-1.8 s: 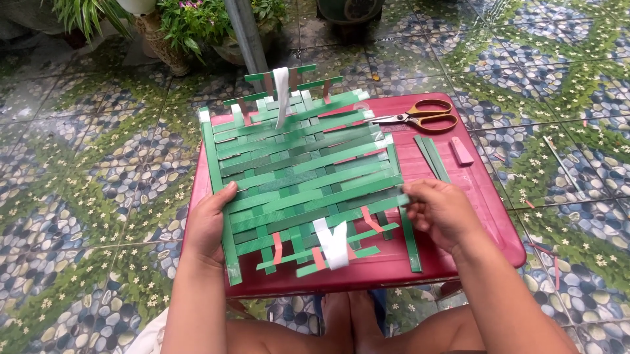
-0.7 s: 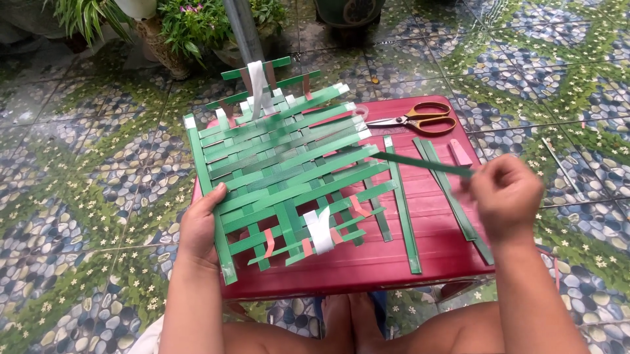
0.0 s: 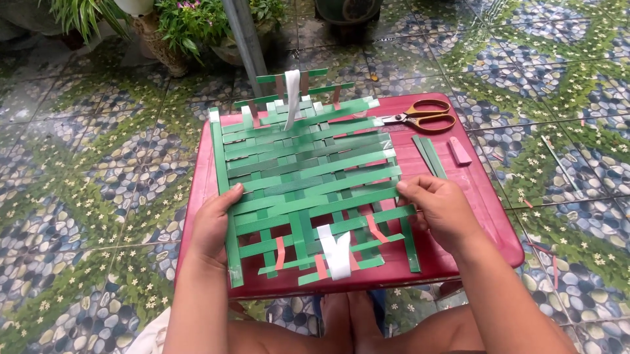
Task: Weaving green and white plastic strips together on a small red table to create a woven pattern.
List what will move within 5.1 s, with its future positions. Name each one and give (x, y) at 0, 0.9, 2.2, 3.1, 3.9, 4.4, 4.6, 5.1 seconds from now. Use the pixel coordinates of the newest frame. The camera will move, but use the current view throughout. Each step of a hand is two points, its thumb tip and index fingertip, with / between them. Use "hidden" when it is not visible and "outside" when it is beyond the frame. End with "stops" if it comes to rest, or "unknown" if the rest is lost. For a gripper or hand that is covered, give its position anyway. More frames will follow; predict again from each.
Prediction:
woven green strip panel with white loops: (307, 178) (284, 169) (305, 178) (277, 168) (273, 163) (268, 159) (271, 160) (296, 173)
green edge strip with taped ends: (225, 197) (205, 197) (223, 198) (210, 200) (206, 198) (202, 195) (203, 197) (216, 193)
green plastic strip: (320, 208) (426, 135) hidden hidden hidden hidden hidden hidden
green plastic strip: hidden (293, 188) (319, 201) (421, 141) hidden hidden hidden hidden
green plastic strip: hidden hidden hidden (393, 267) (402, 284) (442, 278) (418, 245) hidden
left hand: (241, 184)/(246, 187) (221, 186)/(220, 175) (238, 189)/(248, 187) (225, 189)/(223, 172) (221, 183)/(222, 174) (217, 180)/(216, 169) (215, 179)/(231, 175) (228, 189)/(242, 186)
right hand: (404, 184)/(404, 194) (507, 155)/(506, 160) (409, 182)/(400, 186) (495, 165)/(493, 155) (400, 301)/(443, 323) (452, 333)/(468, 349) (420, 267)/(437, 278) (404, 163)/(399, 177)

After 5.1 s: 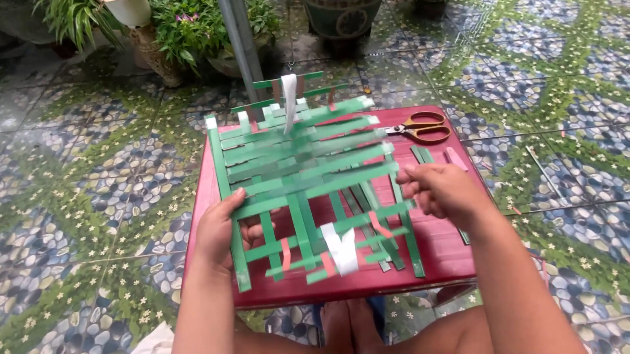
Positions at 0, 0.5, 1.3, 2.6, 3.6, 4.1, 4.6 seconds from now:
woven green strip panel with white loops: (305, 182) (309, 184) (287, 174) (299, 185) (312, 193) (318, 200) (305, 191)
green edge strip with taped ends: (227, 203) (232, 204) (214, 204) (224, 204) (237, 203) (246, 203) (231, 202)
green plastic strip: (317, 190) (344, 190) (400, 180) hidden hidden hidden hidden
green plastic strip: hidden hidden hidden (315, 174) (331, 184) (336, 192) (406, 169)
left hand: (239, 198)/(252, 195) (247, 194)/(261, 193) (230, 190)/(242, 191) (241, 193)/(266, 201) (252, 197)/(276, 203) (260, 198)/(280, 203) (249, 196)/(260, 206)
right hand: (410, 172)/(404, 185) (424, 171)/(422, 182) (438, 204)/(432, 218) (492, 161)/(499, 168) (421, 170)/(411, 174) (416, 172)/(416, 188) (491, 149)/(494, 155)

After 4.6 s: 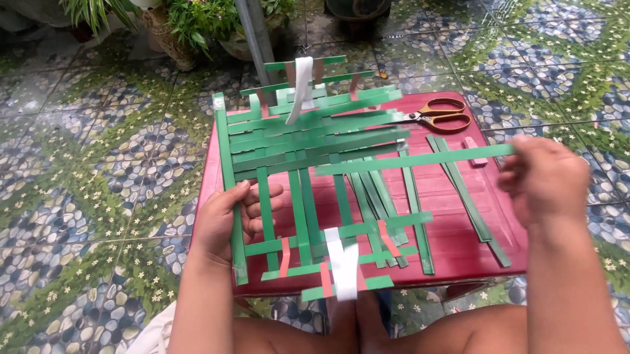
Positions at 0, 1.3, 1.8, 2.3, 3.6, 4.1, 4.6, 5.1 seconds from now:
woven green strip panel with white loops: (307, 180) (287, 163) (292, 162) (300, 167) (303, 172) (298, 167) (307, 181) (322, 200)
green edge strip with taped ends: (230, 189) (213, 190) (218, 189) (223, 189) (225, 188) (222, 188) (228, 189) (245, 189)
green plastic strip: (320, 155) (448, 129) (388, 174) hidden hidden hidden hidden hidden
green plastic strip: hidden hidden hidden (310, 152) (442, 132) (393, 159) hidden hidden
green plastic strip: hidden hidden hidden hidden hidden hidden (323, 152) (340, 168)
left hand: (249, 183)/(260, 194) (230, 180)/(247, 174) (234, 180)/(252, 175) (241, 180)/(269, 183) (241, 179)/(257, 174) (237, 178)/(254, 173) (243, 183)/(261, 177) (257, 191)/(281, 182)
right hand: (513, 139)/(516, 147) (520, 150)/(516, 145) (413, 212)/(411, 215) (421, 208)/(417, 213) (498, 157)/(500, 146) (447, 178)/(438, 175) (435, 187)/(415, 192) (441, 162)/(437, 172)

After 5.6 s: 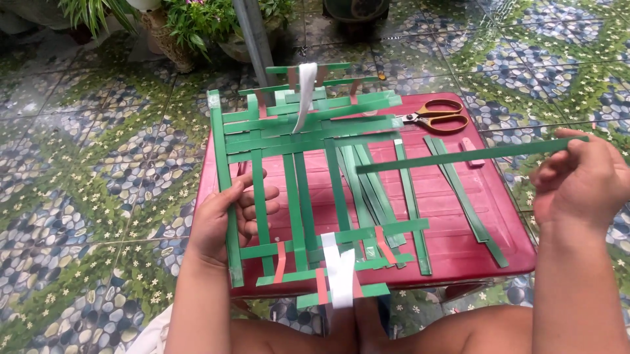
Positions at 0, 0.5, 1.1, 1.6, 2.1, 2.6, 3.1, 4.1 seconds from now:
woven green strip panel with white loops: (304, 185) (300, 181) (300, 181) (306, 185) (322, 204) (309, 192) (300, 180) (297, 159)
green edge strip with taped ends: (225, 189) (223, 188) (223, 188) (227, 189) (247, 190) (230, 188) (224, 188) (227, 183)
green plastic strip: (468, 155) (389, 162) (386, 175) hidden hidden hidden hidden hidden
green plastic strip: hidden hidden hidden (316, 147) (341, 164) (417, 152) (413, 143) hidden
left hand: (240, 183)/(260, 175) (238, 182)/(257, 173) (238, 183)/(257, 174) (242, 185)/(261, 175) (259, 194)/(285, 185) (245, 185)/(265, 178) (239, 183)/(256, 173) (241, 175)/(259, 164)
right hand: (568, 146)/(559, 135) (441, 184)/(448, 183) (418, 200)/(414, 207) (431, 173)/(418, 175) (432, 164)/(433, 165) (511, 149)/(514, 148) (464, 168)/(469, 164) (324, 270)/(325, 278)

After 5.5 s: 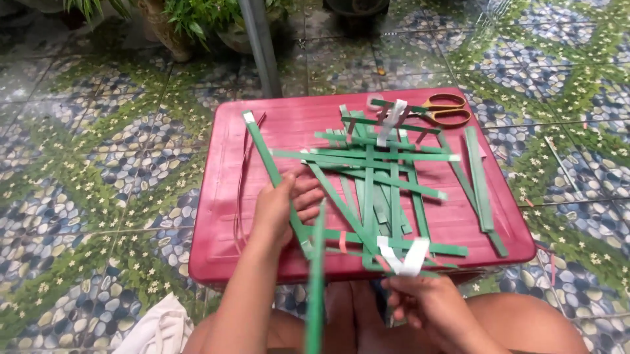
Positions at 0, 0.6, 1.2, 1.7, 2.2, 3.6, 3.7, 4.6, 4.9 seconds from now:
woven green strip panel with white loops: (379, 187) (367, 188) (367, 188) (367, 188) (367, 188) (367, 188) (367, 188) (365, 194) (366, 193)
green edge strip with taped ends: (278, 183) (294, 188) (285, 184) (272, 172) (254, 191) (260, 207) (258, 206) (261, 202) (266, 204)
green plastic strip: (316, 280) hidden hidden (346, 345) (425, 336) hidden hidden hidden hidden
bunch of green plastic strips: (354, 169) (354, 169) (354, 169) (354, 169) (354, 169) (322, 175) (320, 171) (323, 161) (324, 158)
left hand: (292, 173)/(301, 171) (304, 178)/(304, 173) (307, 180)/(307, 172) (289, 176)/(291, 165) (278, 181)/(283, 169) (292, 201)/(293, 187) stops
right hand: (391, 279)/(384, 287) (368, 302)/(363, 307) (346, 304)/(350, 295) (328, 303)/(328, 303) (478, 285)/(467, 287) (318, 201)/(328, 199) (314, 188)/(324, 186) (325, 171)/(329, 158) (319, 172)/(324, 160)

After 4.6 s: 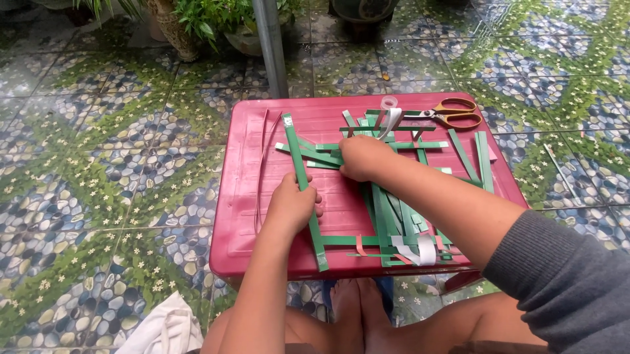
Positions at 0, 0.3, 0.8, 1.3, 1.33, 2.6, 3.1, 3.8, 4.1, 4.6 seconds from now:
woven green strip panel with white loops: (384, 192) (385, 191) (385, 193) (384, 194) (384, 194) (371, 183) (372, 182) (392, 194) stops
green edge strip with taped ends: (305, 191) (307, 193) (308, 190) (284, 181) (282, 182) (312, 195) stops
bunch of green plastic strips: (343, 159) (343, 156) (337, 145) (334, 136) (334, 136) (307, 161) (197, 145) (373, 130) (357, 120) (311, 125)
left hand: (311, 193)/(309, 182) (314, 193)/(311, 183) (317, 185)/(316, 178) (298, 175)/(286, 162) (296, 173)/(282, 160) (294, 149)/(303, 141) (191, 134)/(219, 126) (362, 172)/(359, 155) (353, 158)/(351, 156) (318, 145)/(324, 158)
right hand: (345, 169)/(348, 156) (339, 169)/(343, 158) (335, 154)/(343, 146) (332, 154)/(345, 144) (332, 154)/(345, 144) (354, 201)/(376, 189) (359, 189)/(379, 189) (344, 137)/(344, 119) (441, 149)/(450, 101) (458, 209)/(441, 197)

